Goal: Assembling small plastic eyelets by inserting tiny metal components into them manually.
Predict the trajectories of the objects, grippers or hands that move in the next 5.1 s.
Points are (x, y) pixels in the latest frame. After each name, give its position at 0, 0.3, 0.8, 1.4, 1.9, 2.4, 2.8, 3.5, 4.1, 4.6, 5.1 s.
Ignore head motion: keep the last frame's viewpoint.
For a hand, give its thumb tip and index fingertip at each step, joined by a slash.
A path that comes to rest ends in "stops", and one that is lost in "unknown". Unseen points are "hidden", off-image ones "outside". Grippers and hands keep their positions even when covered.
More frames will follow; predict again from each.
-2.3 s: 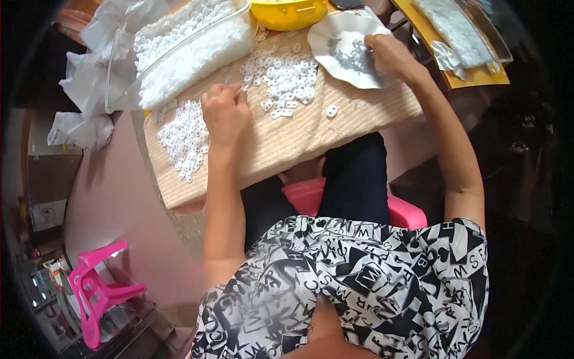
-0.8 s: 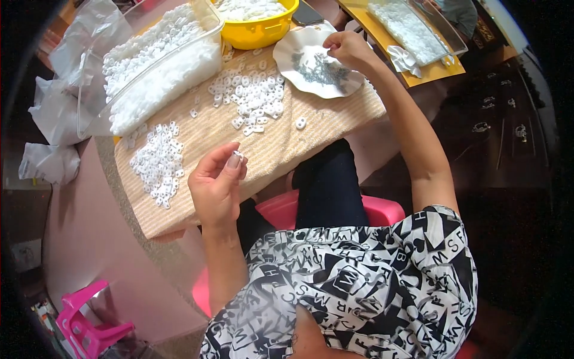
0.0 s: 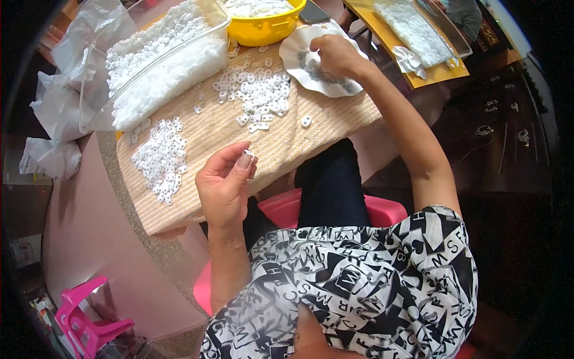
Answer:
small white plastic eyelet insert: (248, 153) (250, 153) (251, 154) (273, 164) (289, 168) (291, 168) (293, 172) (285, 160) (221, 147) (200, 148) (205, 146)
right hand: (323, 53)/(315, 50) (339, 48)/(336, 47) (336, 53)/(327, 48) (322, 106)/(315, 103) (302, 158)/(295, 159) (301, 165)/(297, 163) (300, 169)/(296, 168) (306, 152)/(296, 150) (296, 139)/(292, 132) (242, 83)/(235, 81) (242, 90)/(237, 87)

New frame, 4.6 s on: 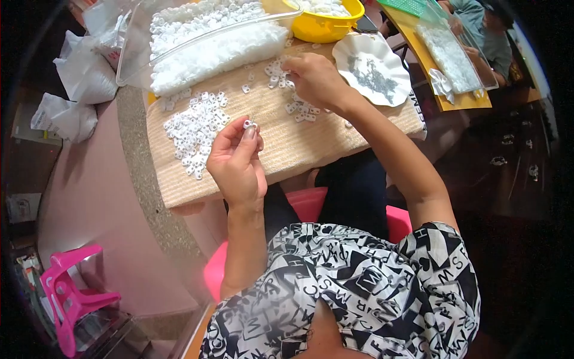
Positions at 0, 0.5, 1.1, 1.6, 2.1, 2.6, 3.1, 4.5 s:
small white plastic eyelet insert: (249, 125) (255, 124) (264, 127) (274, 131) (314, 147) (323, 151) (326, 153) (333, 159)
white oval plastic eyelet shell: hidden hidden hidden (281, 84) (337, 134) (341, 142) (338, 143) (340, 151)
left hand: (250, 131)/(244, 119) (256, 130)/(250, 119) (263, 133)/(260, 120) (274, 137)/(269, 123) (313, 152)/(312, 138) (323, 158)/(321, 142) (325, 159)/(322, 143) (332, 164)/(331, 148)
right hand: (296, 73)/(288, 69) (293, 80)/(288, 76) (286, 77)/(276, 72) (290, 85)/(293, 84) (342, 140)/(333, 128) (347, 147)/(338, 133) (345, 150)/(336, 134) (346, 151)/(342, 147)

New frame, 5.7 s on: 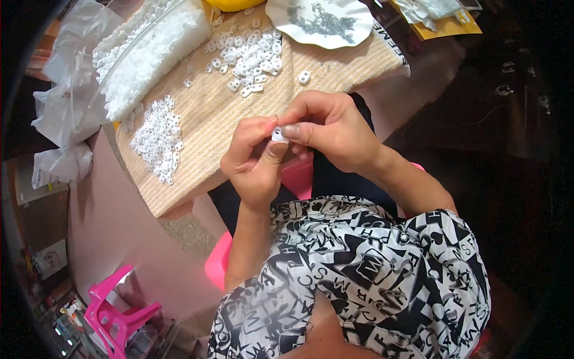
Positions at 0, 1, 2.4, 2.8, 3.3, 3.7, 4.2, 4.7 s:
small white plastic eyelet insert: hidden hidden hidden (242, 115) (256, 120) stops
left hand: (287, 145)/(274, 123) (253, 122)/(246, 109) (200, 101)/(198, 95) (243, 119)/(235, 110) (250, 123)/(246, 111) stops
right hand: (287, 132)/(284, 130) outside (341, 18)/(330, 14) (331, 16)/(323, 12) (336, 19)/(329, 18) (340, 19)/(332, 18) (316, 13)/(314, 12) (327, 4)/(319, 3)

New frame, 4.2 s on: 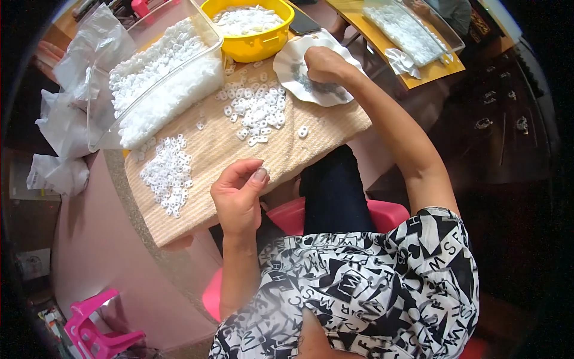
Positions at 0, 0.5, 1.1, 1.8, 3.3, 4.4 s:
small white plastic eyelet insert: (265, 171) (261, 170) (265, 173) (284, 171) stops
left hand: (263, 174)/(257, 163) (260, 172)/(256, 161) (262, 174)/(259, 164) (279, 177)/(276, 160) (278, 173)/(274, 169) (281, 174)/(278, 170)
right hand: (314, 69)/(312, 67) (324, 60)/(318, 58) (315, 66)/(312, 64) (296, 151)/(293, 157) (287, 165)/(284, 168) (293, 170)/(291, 173)

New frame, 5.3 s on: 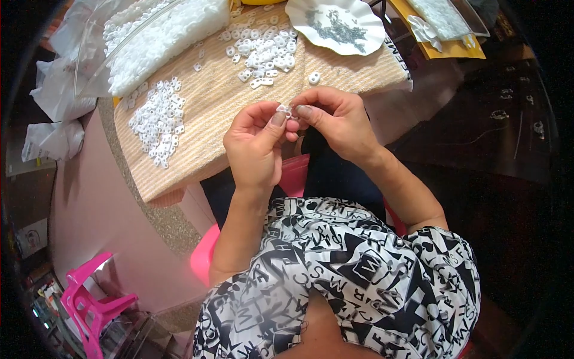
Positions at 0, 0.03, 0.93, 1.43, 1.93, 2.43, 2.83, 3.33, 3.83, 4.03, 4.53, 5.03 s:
small white plastic eyelet insert: (284, 110) (285, 110) (295, 114) stops
tiny metal spring: (292, 109) (293, 109) (301, 111) (301, 110) (300, 113) (298, 115) (297, 112) (300, 107) hidden hidden hidden (303, 104)
left hand: (278, 114)/(275, 105) (278, 114)/(275, 105) (294, 123)/(287, 113) (295, 122)/(294, 113) (291, 122)/(294, 116) (290, 121)/(291, 117) (288, 118)/(291, 115) (287, 117)/(291, 113) (288, 119)/(293, 116) (290, 120)/(295, 118) (289, 119)/(295, 115) (287, 119)/(291, 113)
right hand: (300, 109)/(292, 109) (301, 109)/(293, 108) (308, 114)/(306, 109) (310, 111)/(307, 112) (307, 114)/(306, 115) (306, 118)/(305, 119) (303, 116)/(300, 118) (308, 109)/(306, 108) (309, 119)/(310, 113) (308, 117)/(308, 114) (300, 117)/(296, 110) (309, 97)/(308, 102)

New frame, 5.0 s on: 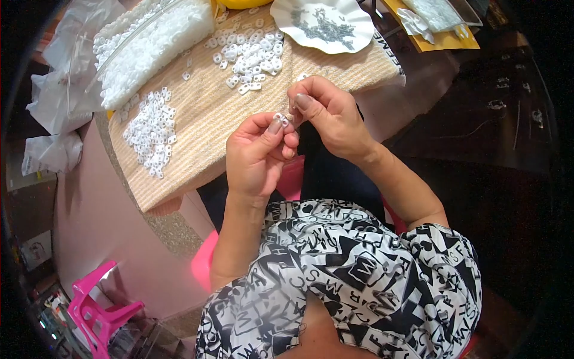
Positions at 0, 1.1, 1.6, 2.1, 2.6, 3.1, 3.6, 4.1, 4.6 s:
small white plastic eyelet insert: (282, 119) (282, 122) (277, 123) (280, 118) (283, 122) (280, 123) (249, 110) (186, 109) (227, 106)
tiny metal spring: (291, 108) hidden hidden (287, 113) (289, 117) (284, 121) hidden hidden hidden
white oval plastic eyelet shell: hidden hidden hidden hidden hidden hidden hidden (229, 50) (258, 67)
left hand: (275, 124)/(280, 117) (281, 125)/(283, 123) (278, 125)/(280, 123) (278, 121)/(281, 117) (281, 124)/(284, 121) (281, 128)/(283, 123) (247, 114)/(248, 110) (190, 113)/(186, 107) (227, 113)/(224, 103)
right hand: (296, 100)/(296, 105) (289, 116)/(290, 118) (286, 119)/(283, 120) (297, 112)/(292, 110) (296, 118)/(295, 113) (290, 121)/(293, 119) (291, 101)/(286, 90) (240, 49)/(235, 45) (260, 66)/(249, 61)

